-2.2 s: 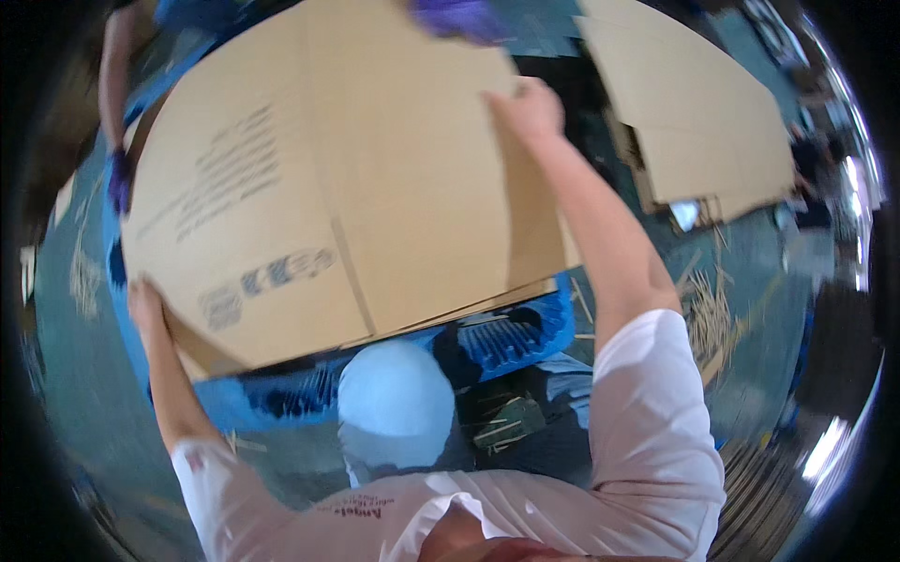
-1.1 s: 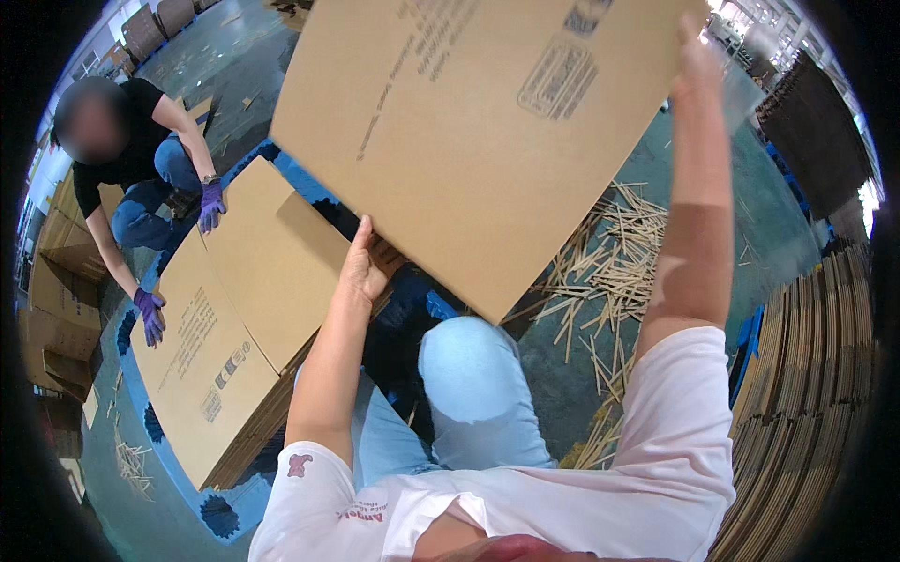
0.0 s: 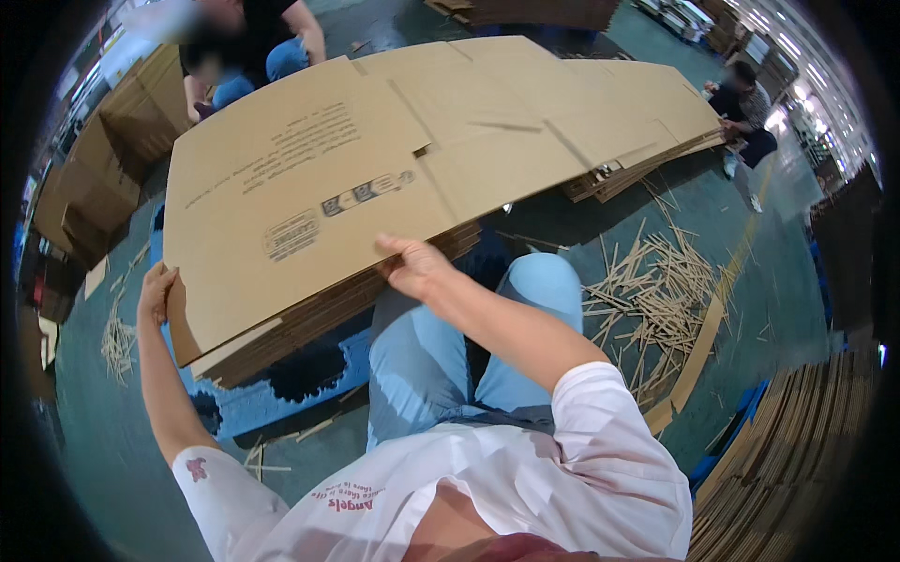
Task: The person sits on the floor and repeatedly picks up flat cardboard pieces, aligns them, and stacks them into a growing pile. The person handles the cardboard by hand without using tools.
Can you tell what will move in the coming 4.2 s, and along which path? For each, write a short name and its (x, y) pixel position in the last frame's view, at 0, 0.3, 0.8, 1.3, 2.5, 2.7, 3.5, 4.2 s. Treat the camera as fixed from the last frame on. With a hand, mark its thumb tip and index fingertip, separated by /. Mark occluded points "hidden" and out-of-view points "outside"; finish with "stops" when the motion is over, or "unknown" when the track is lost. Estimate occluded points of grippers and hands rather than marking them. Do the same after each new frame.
printed brown cardboard box blank: (401, 155) (359, 194) (376, 205) (375, 174) (288, 225) (296, 230) (293, 217) (297, 218)
left hand: (177, 272)/(179, 254) (238, 293)/(232, 285) (451, 243)/(454, 222) (332, 312)/(330, 283) (358, 293)/(347, 280) (361, 297)/(351, 280) (354, 289)/(342, 256) (360, 297)/(348, 263)
right hand: (379, 232)/(383, 223) (346, 286)/(352, 295) (536, 179)/(543, 180) (539, 154)/(553, 132) (396, 256)/(378, 244) (405, 260)/(387, 248) (393, 251)/(369, 238) (351, 210)/(348, 181)

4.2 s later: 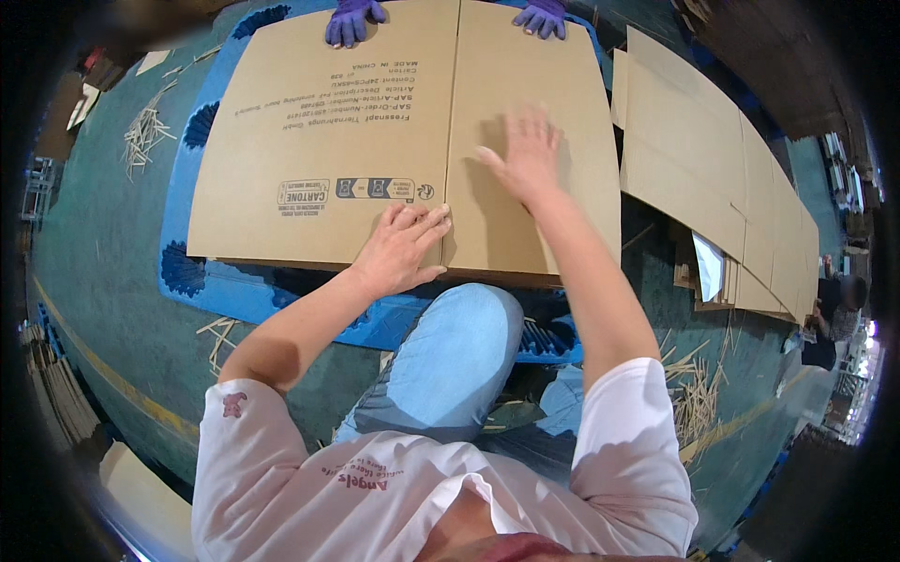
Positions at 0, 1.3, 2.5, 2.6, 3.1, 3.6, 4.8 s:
printed brown cardboard box blank: (415, 133) (478, 158) (478, 158) (478, 158) hidden hidden hidden
printed brown cardboard box blank: (717, 169) (844, 326) (731, 358) (736, 349) (563, 154) (543, 159) (405, 132)
left hand: (436, 270)/(446, 226) (445, 250)/(463, 209) (650, 456)/(686, 399) (585, 397)/(624, 292) (185, 158)/(193, 137) (414, 262)/(434, 231) (431, 256)/(434, 227)
right hand: (485, 155)/(503, 116) (860, 329)/(854, 327) (688, 401)/(690, 374) (707, 404)/(708, 376) (474, 307)/(473, 278) (678, 233)/(692, 243) (504, 249)/(492, 216)

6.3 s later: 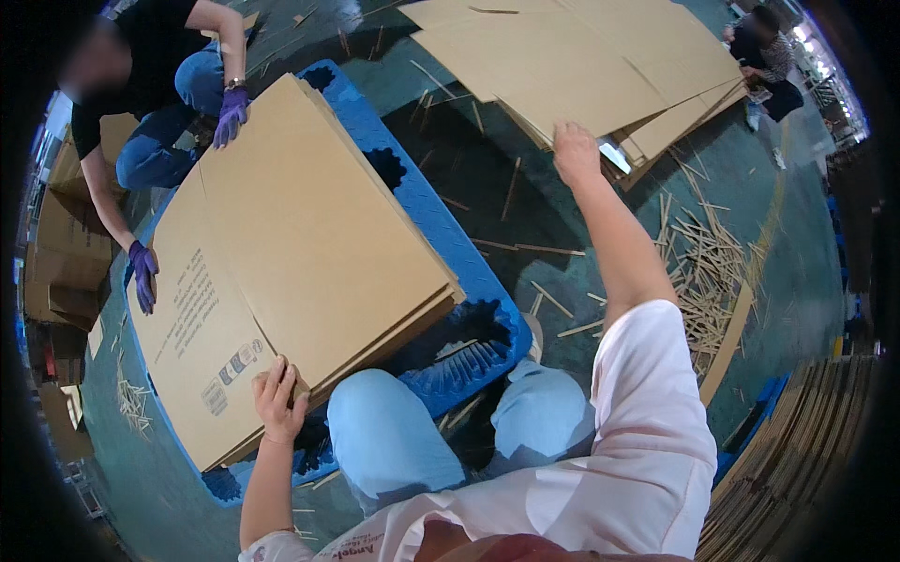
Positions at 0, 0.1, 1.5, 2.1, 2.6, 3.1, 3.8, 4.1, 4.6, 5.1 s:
printed brown cardboard box blank: (577, 56) (586, 53) outside (256, 322) (289, 273) (268, 279) (231, 323) (240, 318) (257, 305) (261, 273)
left hand: (301, 394)/(292, 369) (302, 392)/(293, 367) (123, 435)/(108, 401) (266, 401)/(248, 365) (303, 397)/(281, 367) (317, 388)/(310, 375) (291, 399)/(276, 383) (248, 396)/(218, 364) (321, 403)/(293, 373) (304, 395)/(287, 366)
right hand: (563, 143)/(561, 136) (566, 138)/(563, 129) (619, 312)/(589, 284) (299, 437)/(305, 422) (526, 185)/(534, 181) (493, 183)/(502, 162) (383, 335)/(334, 328) (359, 352)/(307, 315) (283, 355)/(278, 351) (373, 212)/(360, 203)

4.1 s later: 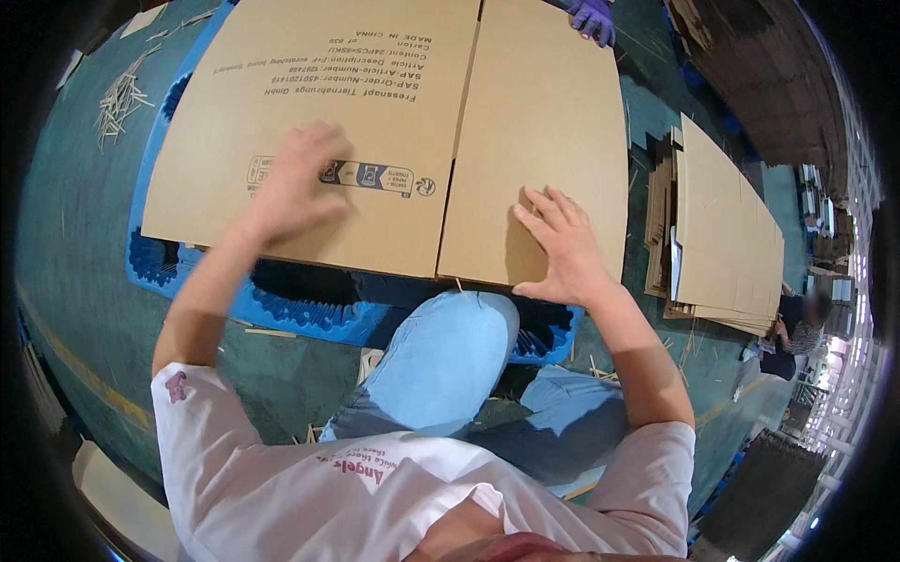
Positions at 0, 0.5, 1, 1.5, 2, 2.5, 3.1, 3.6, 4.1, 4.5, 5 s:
printed brown cardboard box blank: (408, 133) (413, 138) (438, 118) (438, 118) (438, 118) (438, 118) (438, 118) hidden hidden hidden hidden
printed brown cardboard box blank: (728, 232) (728, 232) (728, 232) (716, 263) (767, 312) (756, 341) (684, 308) (644, 198) (506, 180) (510, 134) (392, 112)
left hand: (338, 208)/(342, 147) (414, 281)/(433, 236) (402, 259)/(430, 224) (405, 247)/(414, 209) (420, 244)/(435, 207) (671, 300)/(649, 283) (658, 310)/(660, 294) (182, 81)/(215, 54) (380, 321)/(406, 274) (385, 258)/(398, 234) (408, 255)/(415, 232)
right hand: (522, 277)/(520, 212) (437, 211)/(438, 203) (604, 197)/(605, 184) (677, 301)/(689, 295) (742, 323)/(747, 317) (822, 432)/(821, 419) (664, 375)/(660, 364) (624, 370)/(635, 351) (585, 321)/(589, 312) (692, 277)/(704, 267) (498, 245)/(489, 218)

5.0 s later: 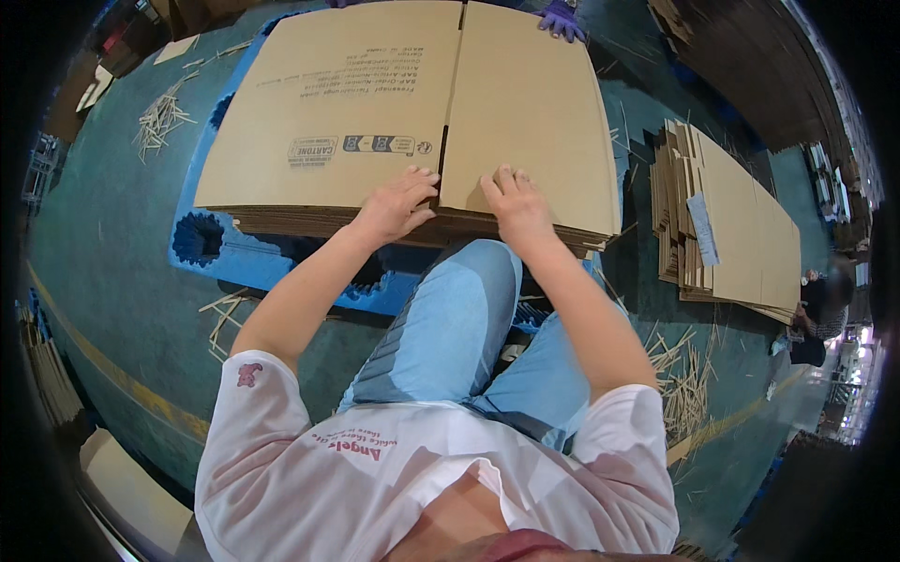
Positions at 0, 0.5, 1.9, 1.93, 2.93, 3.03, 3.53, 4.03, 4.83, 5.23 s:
printed brown cardboard box blank: (415, 112) (421, 121) (428, 96) (428, 96) (428, 96) (428, 96) (428, 96) hidden hidden hidden
printed brown cardboard box blank: (745, 225) (745, 225) (701, 204) (704, 206) (694, 243) (671, 241) (684, 245) (565, 82) (475, 120) (425, 99)
left hand: (430, 213)/(434, 192) (430, 218)/(447, 180) (411, 206)/(421, 172) (411, 206)/(420, 172) (674, 304)/(663, 283) (674, 301)/(664, 276) (629, 383)/(658, 321) (278, 150)/(278, 92) (435, 212)/(442, 197) (439, 211)/(442, 195)
right hand: (503, 202)/(493, 178) (604, 126)/(608, 133) (660, 240)/(678, 226) (661, 236)/(678, 224) (750, 357)/(742, 344) (708, 351)/(700, 340) (682, 358)/(678, 346) (631, 236)/(619, 219) (728, 218)/(731, 217) (506, 204)/(489, 179)

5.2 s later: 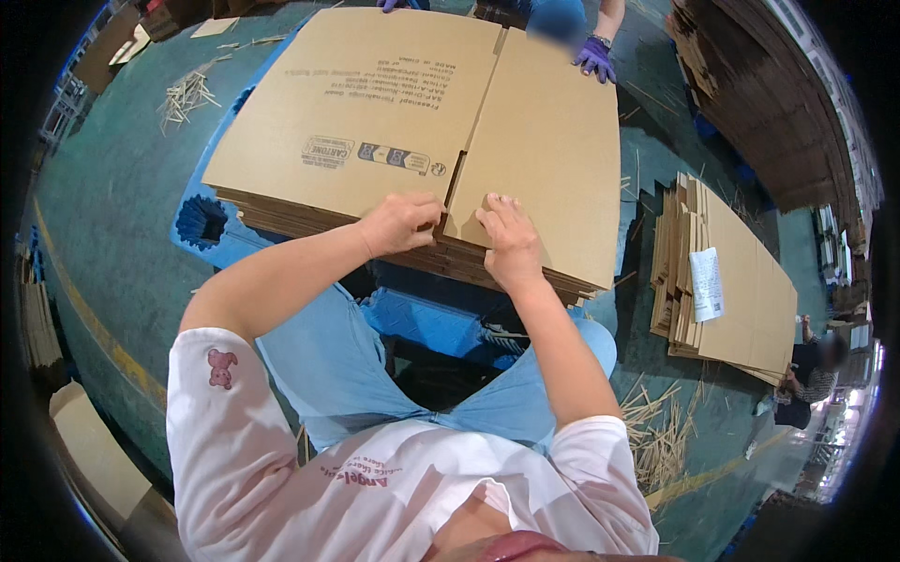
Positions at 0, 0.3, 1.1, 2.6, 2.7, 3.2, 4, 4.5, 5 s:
printed brown cardboard box blank: (429, 126) (425, 129) (424, 166) (470, 137) (470, 137) (470, 137) (470, 137) (470, 137) hidden
printed brown cardboard box blank: (748, 288) (748, 288) (748, 288) (706, 272) (702, 273) (722, 271) (647, 281) (602, 174) (528, 154)
left hand: (429, 240)/(433, 224) (408, 178)/(410, 144) (236, 89)/(227, 106) (387, 226)/(420, 184) (388, 225)/(420, 182) (394, 219)/(427, 180) (658, 321)/(653, 317) (518, 240)/(533, 181) (253, 103)/(259, 67)
right hand: (496, 241)/(481, 214) (549, 211)/(563, 185) (599, 139)/(605, 148) (663, 307)/(680, 298) (667, 304)/(680, 296) (716, 292)/(726, 289) (685, 389)/(680, 388) (668, 359)/(667, 340) (383, 246)/(366, 243)

